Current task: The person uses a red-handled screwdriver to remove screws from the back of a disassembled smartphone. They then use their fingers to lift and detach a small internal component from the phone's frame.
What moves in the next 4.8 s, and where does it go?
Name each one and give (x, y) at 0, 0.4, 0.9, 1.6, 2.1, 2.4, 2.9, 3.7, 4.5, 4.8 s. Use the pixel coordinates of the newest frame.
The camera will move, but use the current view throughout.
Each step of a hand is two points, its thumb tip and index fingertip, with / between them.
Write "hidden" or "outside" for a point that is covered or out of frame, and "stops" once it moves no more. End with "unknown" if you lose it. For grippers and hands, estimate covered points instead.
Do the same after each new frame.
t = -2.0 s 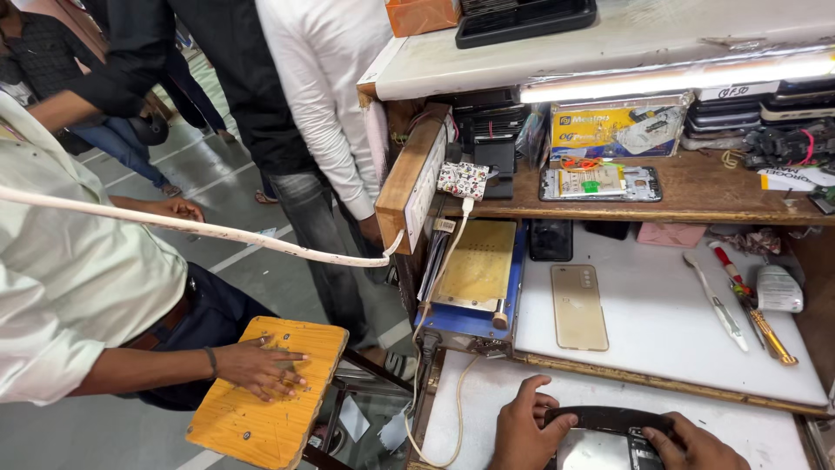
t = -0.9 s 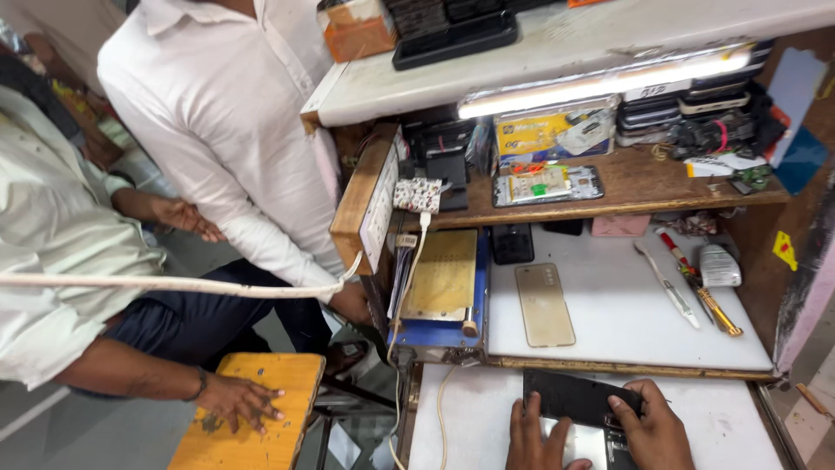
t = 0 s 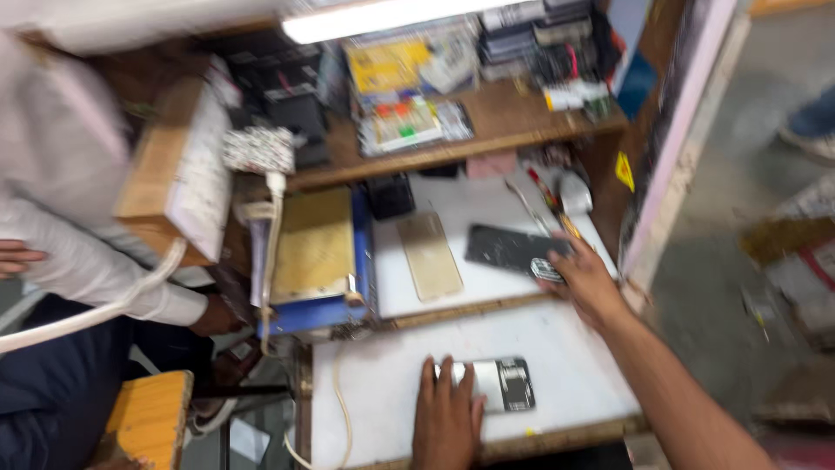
black phone back cover: (518, 252) (476, 235) (485, 245) stops
opened smartphone with silver battery: (488, 385) (463, 358) (472, 353) (458, 348) (491, 367) (487, 366) (486, 364) (481, 365) stops
red-handled screwdriver: (540, 188) (540, 188) (540, 188) (540, 188) (540, 188) (540, 188) (526, 162) (554, 189) (368, 373) (397, 359)
left hand: (483, 400)/(467, 366) (465, 395)/(452, 339) (460, 378)/(455, 344) (442, 346)/(465, 336) (490, 392)/(484, 358) (467, 355)/(463, 348) (459, 350)/(458, 347) (455, 351)/(455, 349) (374, 367)/(361, 355) (411, 357)/(385, 334)
right hand: (552, 252)/(552, 232) (511, 243)/(529, 204) (539, 313)/(529, 314) (537, 331)/(527, 334) (534, 292)/(529, 285) (545, 208)/(544, 201) (526, 181)/(534, 173) (547, 189)/(538, 178) (486, 368)/(482, 358) (449, 425)/(434, 402)

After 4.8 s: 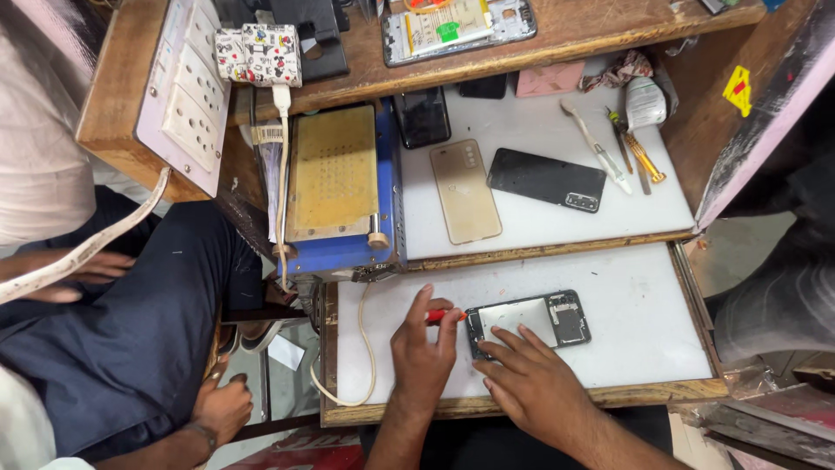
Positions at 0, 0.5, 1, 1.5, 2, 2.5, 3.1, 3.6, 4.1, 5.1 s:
red-handled screwdriver: (441, 316) (450, 306) (467, 307) hidden hidden hidden hidden (447, 308) (437, 317) hidden
left hand: (455, 312)/(427, 288) (462, 308)/(439, 284) (477, 312)/(471, 289) (472, 309)/(455, 305) (466, 307)/(468, 291) (468, 307)/(470, 285) (474, 307)/(465, 290) (469, 310)/(458, 286) (454, 310)/(436, 288) (487, 373)/(448, 314)
right hand: (495, 383)/(479, 358) (495, 376)/(482, 346) (493, 372)/(482, 346) (491, 370)/(482, 345) (487, 350)/(481, 322) (488, 345)/(482, 316) (492, 339)/(486, 317) (489, 330)/(485, 319) (479, 327)/(477, 317) (485, 321)/(476, 302)

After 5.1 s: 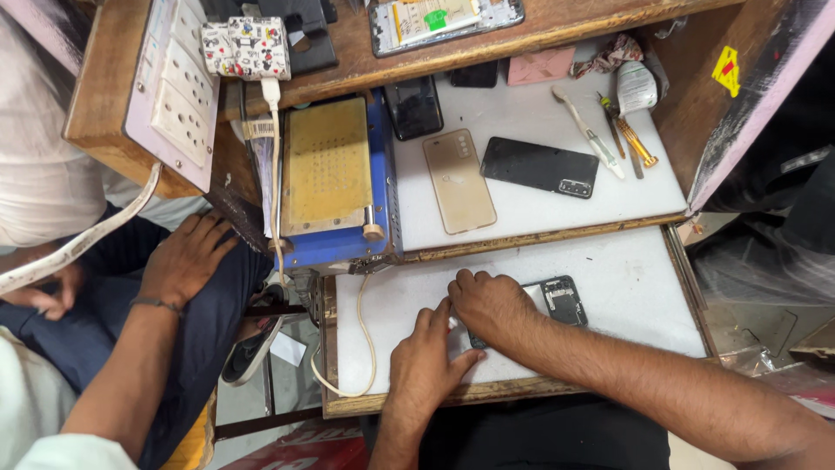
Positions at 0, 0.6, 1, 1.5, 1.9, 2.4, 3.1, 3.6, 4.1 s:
red-handled screwdriver: hidden hidden hidden (453, 331) (434, 300) (457, 300) (456, 299) (468, 295) (461, 296)
left hand: (486, 361)/(446, 305) (490, 364)/(451, 305) (490, 360)/(450, 307) (483, 349)/(454, 300) (453, 300)/(427, 279) (477, 299)/(454, 277) (477, 296)/(457, 281) (482, 298)/(468, 275) (472, 300)/(456, 278)
right hand: (482, 311)/(474, 292) (478, 311)/(472, 292) (484, 316)/(477, 297) (519, 348)/(496, 285) (496, 364)/(485, 322) (490, 364)/(484, 332) stops

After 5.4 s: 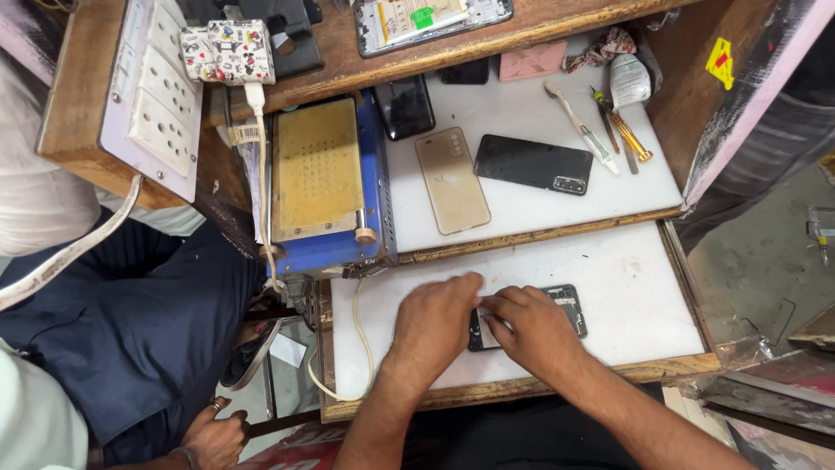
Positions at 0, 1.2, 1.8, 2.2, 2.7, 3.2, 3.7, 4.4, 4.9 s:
red-handled screwdriver: hidden (470, 294) (449, 295) (433, 302) (401, 309) (412, 309) (424, 322) (440, 321) hidden
left hand: (472, 298)/(474, 281) (476, 295)/(471, 273) (468, 294)/(446, 277) (446, 298)/(421, 283) (410, 301)/(379, 282) (421, 303)/(392, 283) (436, 313)/(409, 294) (454, 317)/(434, 295) (477, 316)/(476, 296)
right hand: (490, 319)/(484, 304) (488, 314)/(492, 307) (486, 310)/(486, 302) (466, 309)/(472, 303) (467, 208)/(463, 193) (482, 312)/(478, 308) (496, 313)/(483, 304) (485, 315)/(474, 300) (494, 364)/(483, 333)

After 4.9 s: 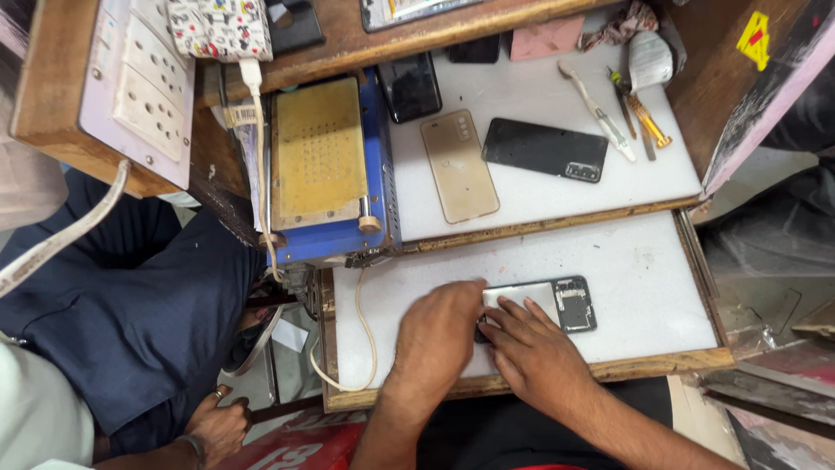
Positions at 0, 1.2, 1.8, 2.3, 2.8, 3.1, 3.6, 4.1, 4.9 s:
opened smartphone with silver battery: (535, 307) (529, 308) (532, 311) (530, 305) (529, 305) (519, 320) (519, 320) (524, 304) (528, 303)
red-handled screwdriver: hidden hidden (457, 304) (412, 312) (414, 324) (435, 330) (443, 324) (442, 322) (422, 318)
left hand: (480, 310)/(478, 290) (472, 303)/(466, 288) (469, 300)/(455, 280) (427, 309)/(404, 292) (427, 320)/(401, 300) (449, 326)/(424, 300) (455, 322)/(436, 298) (455, 326)/(439, 296) (436, 317)/(410, 292)
right hand: (496, 356)/(485, 326) (488, 324)/(484, 317) (481, 322)/(481, 312) (491, 328)/(477, 308) (477, 318)/(473, 300) (473, 266)/(479, 254) (489, 256)/(485, 251) (485, 358)/(472, 346) (473, 332)/(479, 325)

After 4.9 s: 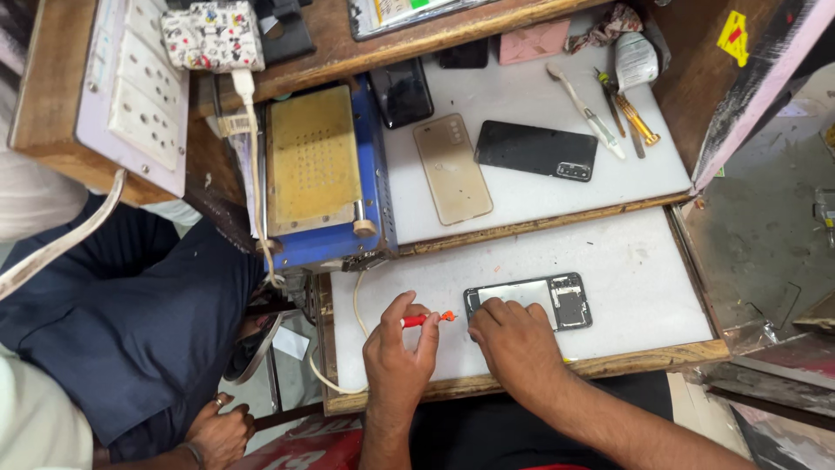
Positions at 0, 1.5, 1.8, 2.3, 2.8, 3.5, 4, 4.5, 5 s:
red-handled screwdriver: (421, 320) (437, 325) (434, 327) (458, 330) (452, 320) (407, 315) (422, 309) (440, 331) hidden
left hand: (435, 319)/(409, 294) (452, 320)/(421, 299) (451, 323)/(418, 303) (463, 333)/(452, 308) (466, 328)/(459, 302) (443, 338)/(393, 295) (428, 320)/(433, 304) (453, 331)/(425, 317) (468, 337)/(459, 318)

